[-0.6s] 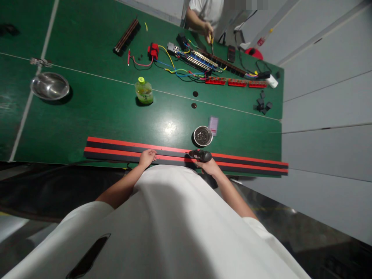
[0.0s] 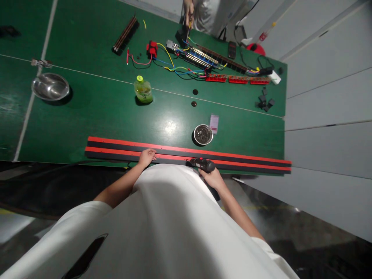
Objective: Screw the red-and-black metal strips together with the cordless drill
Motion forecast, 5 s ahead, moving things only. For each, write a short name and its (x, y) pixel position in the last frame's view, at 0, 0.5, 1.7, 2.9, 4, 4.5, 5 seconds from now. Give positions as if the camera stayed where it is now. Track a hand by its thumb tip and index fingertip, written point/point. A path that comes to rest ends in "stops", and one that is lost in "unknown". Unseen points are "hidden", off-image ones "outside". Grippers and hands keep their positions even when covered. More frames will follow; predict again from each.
black and red cordless drill: (205, 165) (202, 167) (202, 167) (195, 170) (197, 167) stops
left hand: (155, 153)/(156, 153) (155, 153)/(155, 153) (155, 152)/(156, 153) (168, 160)/(170, 160) (175, 162)/(176, 165) stops

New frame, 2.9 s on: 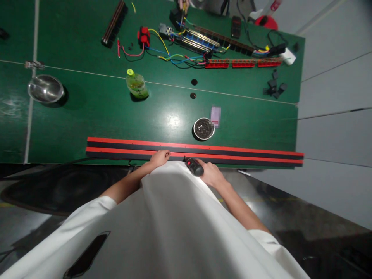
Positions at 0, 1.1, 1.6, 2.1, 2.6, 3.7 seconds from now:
left hand: (168, 157)/(170, 157) (176, 159)/(176, 161) stops
right hand: (197, 173)/(195, 160) (196, 170)/(199, 172) (197, 170)/(198, 169) (197, 171)/(197, 167) (196, 169)/(198, 168) (198, 169)/(197, 164)

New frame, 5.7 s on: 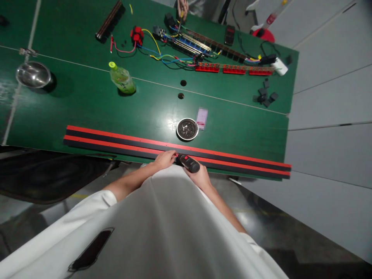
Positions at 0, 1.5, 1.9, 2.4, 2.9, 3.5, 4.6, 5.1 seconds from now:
black and red cordless drill: (189, 164) (208, 161) (207, 160) (204, 159) stops
left hand: (173, 157)/(177, 155) (184, 157)/(187, 151) stops
right hand: (188, 168)/(190, 160) (204, 163)/(203, 158) (204, 164)/(204, 155) (203, 163)/(203, 155) (203, 163)/(204, 154) (203, 163)/(204, 155) (204, 163)/(207, 151) (204, 163)/(204, 153)

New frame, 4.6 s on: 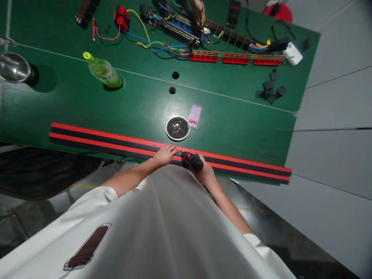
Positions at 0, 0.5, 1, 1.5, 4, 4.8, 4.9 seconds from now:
left hand: (173, 156)/(179, 151) (173, 156)/(179, 151) (173, 156)/(179, 150) (173, 156)/(179, 151) (149, 156)/(155, 154) stops
right hand: (191, 168)/(196, 154) (191, 167)/(193, 156) (191, 167)/(192, 156) (191, 166)/(191, 158) (181, 166)/(186, 166) stops

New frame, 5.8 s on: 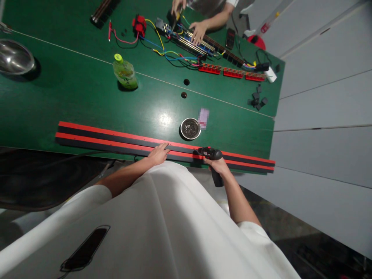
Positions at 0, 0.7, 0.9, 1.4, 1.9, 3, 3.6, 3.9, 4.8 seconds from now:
black and red cordless drill: (212, 153) (211, 156) (212, 156) (212, 154) (218, 164) (214, 168) (215, 168) (214, 168) (208, 166)
right hand: (203, 159)/(206, 159) (202, 161)/(206, 161) (202, 161)/(207, 163) (203, 159)/(207, 160) (209, 167)/(211, 167) (206, 170)/(206, 171) (206, 170)/(206, 170) (206, 170)/(206, 170) (204, 171)/(205, 163)

